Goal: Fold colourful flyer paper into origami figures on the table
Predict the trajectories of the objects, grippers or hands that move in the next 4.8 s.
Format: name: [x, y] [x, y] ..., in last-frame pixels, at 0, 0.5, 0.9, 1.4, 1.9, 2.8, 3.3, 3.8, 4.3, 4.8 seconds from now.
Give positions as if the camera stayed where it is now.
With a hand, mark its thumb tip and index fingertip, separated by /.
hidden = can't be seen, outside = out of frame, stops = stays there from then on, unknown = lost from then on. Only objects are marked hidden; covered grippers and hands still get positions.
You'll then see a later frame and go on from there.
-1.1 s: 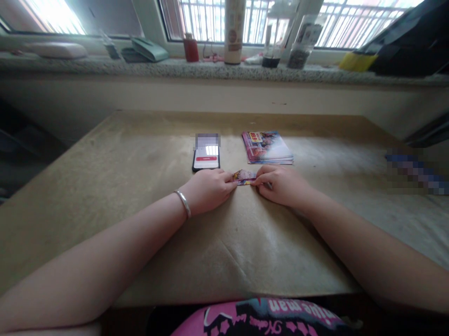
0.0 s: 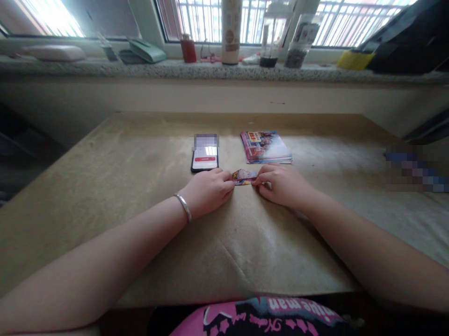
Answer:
left hand: [233, 189]/[229, 190] [233, 191]/[240, 186] [233, 191]/[239, 187] [234, 188]/[237, 183] [239, 190]/[241, 181] [227, 192]/[240, 186] [229, 185]/[238, 188] [239, 187]/[232, 190] [237, 187]/[237, 187] [232, 188]/[239, 185]
right hand: [260, 185]/[253, 187] [261, 185]/[253, 187] [253, 187]/[247, 188] [257, 180]/[250, 180] [250, 186]/[244, 184] [248, 192]/[242, 187] [246, 189]/[246, 190] [247, 188]/[246, 189] [243, 183]/[245, 187] [246, 184]/[247, 184]

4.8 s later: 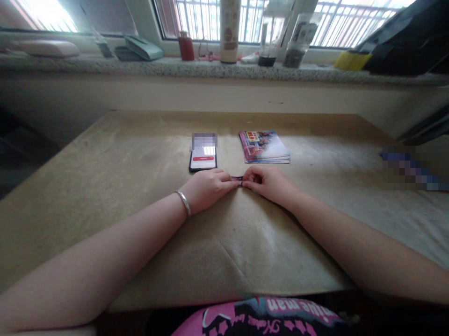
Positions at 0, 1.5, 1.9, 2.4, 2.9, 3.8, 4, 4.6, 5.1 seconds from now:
left hand: [231, 188]/[238, 185] [234, 187]/[237, 187] [234, 187]/[237, 187] [233, 187]/[235, 188] [233, 187]/[234, 189] [229, 191]/[233, 189] [227, 189]/[229, 191] [224, 190]/[226, 190] [229, 190]/[237, 188]
right hand: [244, 184]/[245, 184] [248, 185]/[246, 187] [247, 184]/[245, 185] [249, 185]/[244, 187] [251, 187]/[246, 188] [255, 186]/[250, 189] [259, 186]/[253, 189] [258, 185]/[253, 188] [251, 190]/[244, 188]

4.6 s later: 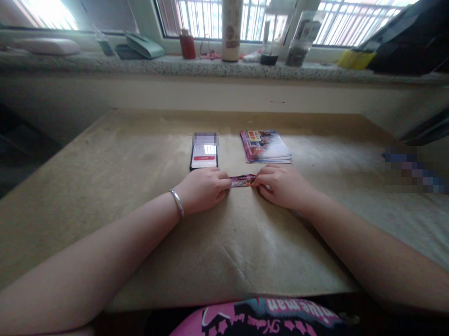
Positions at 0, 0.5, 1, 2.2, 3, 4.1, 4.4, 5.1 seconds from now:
left hand: [225, 189]/[226, 189] [230, 190]/[237, 187] [225, 188]/[228, 190] [239, 184]/[236, 184] [237, 180]/[232, 183] [237, 179]/[237, 176] [237, 182]/[237, 180] [235, 180]/[232, 183]
right hand: [259, 185]/[253, 188] [252, 189]/[244, 188] [257, 187]/[251, 189] [246, 183]/[247, 183] [243, 178]/[242, 180] [243, 178]/[243, 177] [244, 181]/[245, 180] [252, 182]/[252, 182]

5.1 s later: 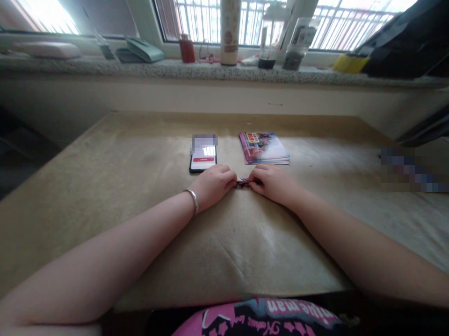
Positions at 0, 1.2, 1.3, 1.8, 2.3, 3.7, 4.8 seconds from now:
left hand: [234, 182]/[232, 184] [236, 182]/[234, 185] [235, 181]/[235, 183] [228, 179]/[237, 185] [237, 185]/[238, 185] [235, 184]/[234, 186] [239, 195]/[243, 189]
right hand: [251, 183]/[251, 184] [244, 182]/[245, 184] [246, 181]/[248, 183] [248, 180]/[248, 179] [250, 175]/[251, 174] [245, 185]/[249, 187] [248, 187]/[247, 187]

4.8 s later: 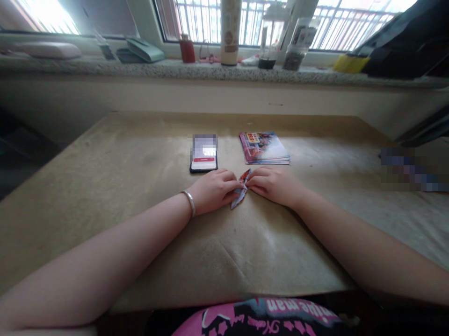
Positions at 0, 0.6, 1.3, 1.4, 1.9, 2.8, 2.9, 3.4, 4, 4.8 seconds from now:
right hand: [249, 187]/[247, 187] [249, 184]/[243, 183] [250, 182]/[241, 177] [251, 181]/[242, 178] [251, 176]/[244, 171] [252, 176]/[244, 169] [252, 175]/[246, 167] [248, 191]/[247, 190] stops

